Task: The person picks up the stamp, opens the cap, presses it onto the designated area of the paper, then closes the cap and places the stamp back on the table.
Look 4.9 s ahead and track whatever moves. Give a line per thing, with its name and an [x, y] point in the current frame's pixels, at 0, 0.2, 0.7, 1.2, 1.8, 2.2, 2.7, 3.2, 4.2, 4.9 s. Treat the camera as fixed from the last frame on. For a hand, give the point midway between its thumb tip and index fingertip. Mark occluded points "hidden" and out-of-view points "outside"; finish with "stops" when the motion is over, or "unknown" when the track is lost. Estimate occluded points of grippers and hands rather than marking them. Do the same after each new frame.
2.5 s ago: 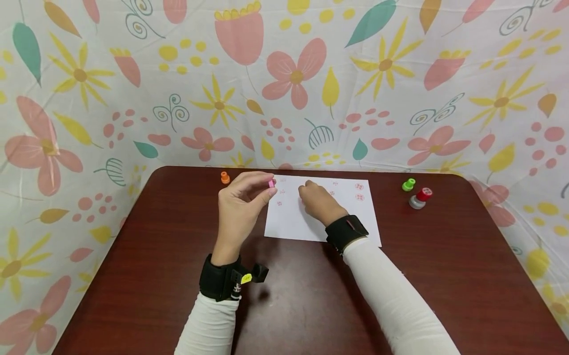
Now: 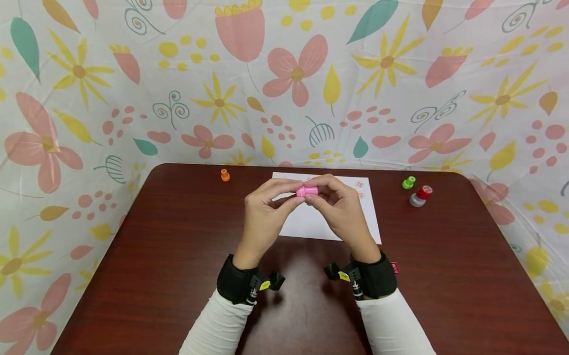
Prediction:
pink stamp: [309, 191] [309, 191] [305, 191] [279, 185] [258, 174] stops
pink stamp cap: [300, 192] [299, 192] [299, 194] [273, 188] [254, 176] [253, 176] [253, 178] [253, 178] hidden [254, 179]
left hand: [313, 192] [313, 192] [310, 190] [288, 186] [267, 175] [265, 175] [265, 174] [264, 173] [272, 193] [286, 228]
right hand: [313, 192] [312, 192] [309, 190] [323, 190] [339, 201] [344, 208] [348, 212] [362, 211] [416, 173] [418, 181]

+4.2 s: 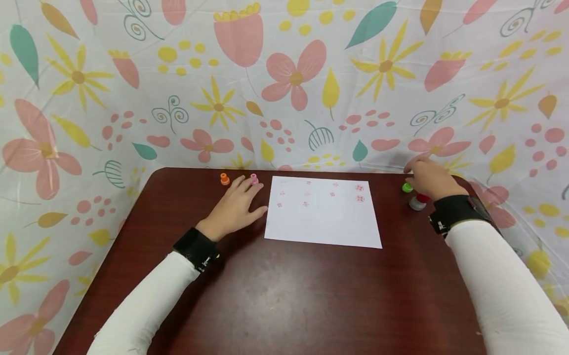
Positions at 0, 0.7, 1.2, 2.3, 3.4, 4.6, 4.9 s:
green stamp: [407, 186] [406, 187] [405, 187] [385, 177] [333, 191] [321, 201] [320, 202]
green stamp cap: [406, 189] [405, 190] [404, 190] [380, 179] [323, 191] [310, 200] [309, 201]
left hand: [272, 197] [286, 232] [284, 235] [287, 200] [321, 194] [322, 199] [322, 201]
right hand: [416, 176] [417, 184] [416, 187] [391, 179] [339, 194] [327, 201] [327, 202]

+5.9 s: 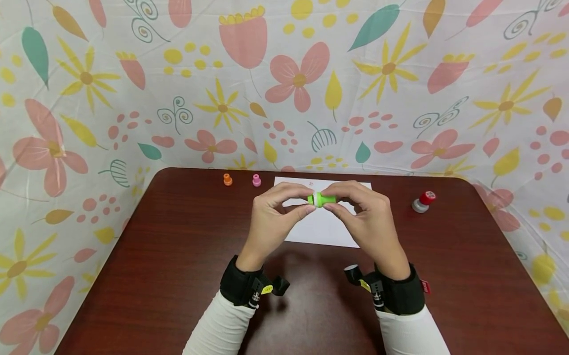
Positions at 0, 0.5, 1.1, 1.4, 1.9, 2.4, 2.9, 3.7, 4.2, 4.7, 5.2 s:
green stamp: [325, 199] [339, 193] [340, 190] [341, 192] [340, 196] [338, 200] [337, 202] [335, 204] [334, 205] [335, 205] [345, 190]
green stamp cap: [310, 199] [298, 191] [287, 187] [283, 185] stops
left hand: [321, 201] [309, 194] [297, 189] [293, 187] stops
right hand: [334, 201] [345, 195] [346, 194] [347, 195] [346, 199] [345, 203] [345, 205] [344, 204] [345, 205] [344, 204] [350, 192]

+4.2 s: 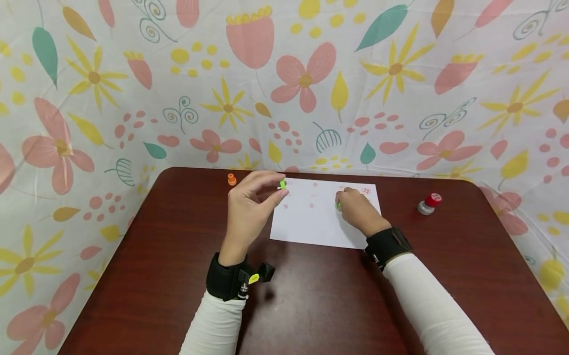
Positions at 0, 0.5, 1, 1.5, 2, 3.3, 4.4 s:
green stamp: [339, 206] [339, 206] [350, 191] [335, 187] [324, 196] [312, 201] [257, 197]
green stamp cap: [283, 184] [284, 184] [284, 185] [300, 191] [310, 195] [303, 202] [255, 201]
left hand: [294, 185] [296, 185] [296, 186] [311, 192] [323, 197] [320, 199] [266, 199]
right hand: [349, 207] [348, 205] [355, 193] [340, 191] [330, 199] [321, 200] [334, 191]

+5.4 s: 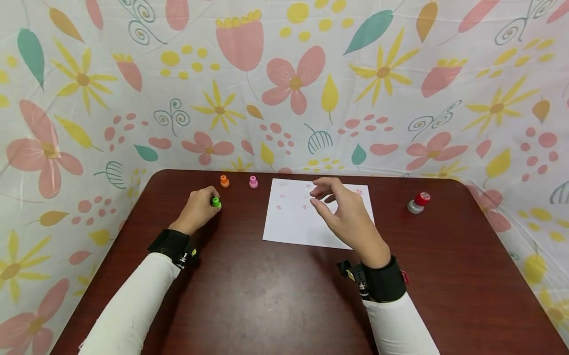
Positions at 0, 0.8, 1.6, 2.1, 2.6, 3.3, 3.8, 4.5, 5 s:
red and gray stamp: [420, 201] [420, 201] [420, 201] [420, 201] [413, 204] [405, 192] [378, 185] [337, 195] [324, 199]
gray stamp cap: [413, 208] [413, 208] [413, 208] [413, 208] [411, 209] [398, 196] [366, 186] [324, 195] [309, 198]
left hand: [227, 203] [231, 199] [255, 211] [273, 226] [294, 237] [301, 225] [313, 210] [326, 198] [326, 198]
right hand: [321, 192] [330, 190] [386, 177] [420, 188] [423, 201] [418, 191] [391, 188] [354, 196] [337, 203]

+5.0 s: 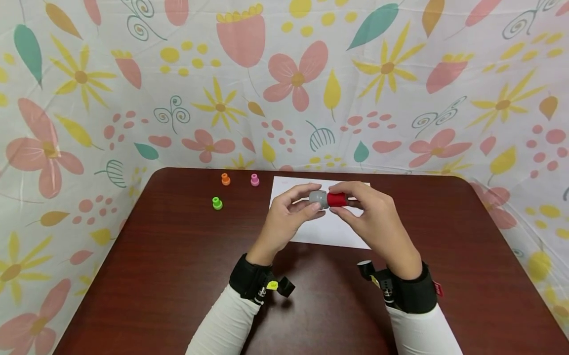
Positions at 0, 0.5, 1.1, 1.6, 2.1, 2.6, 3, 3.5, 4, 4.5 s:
red and gray stamp: [333, 199] [330, 200] [329, 202] [367, 188] [367, 191] [369, 201] [366, 206] stops
gray stamp cap: [316, 198] [312, 199] [312, 202] [286, 189] [278, 187] [273, 185] stops
left hand: [329, 197] [327, 199] [327, 202] [302, 190] [293, 186] [288, 185] stops
right hand: [341, 202] [337, 203] [335, 205] [377, 190] [376, 192] [377, 201] [374, 206] stops

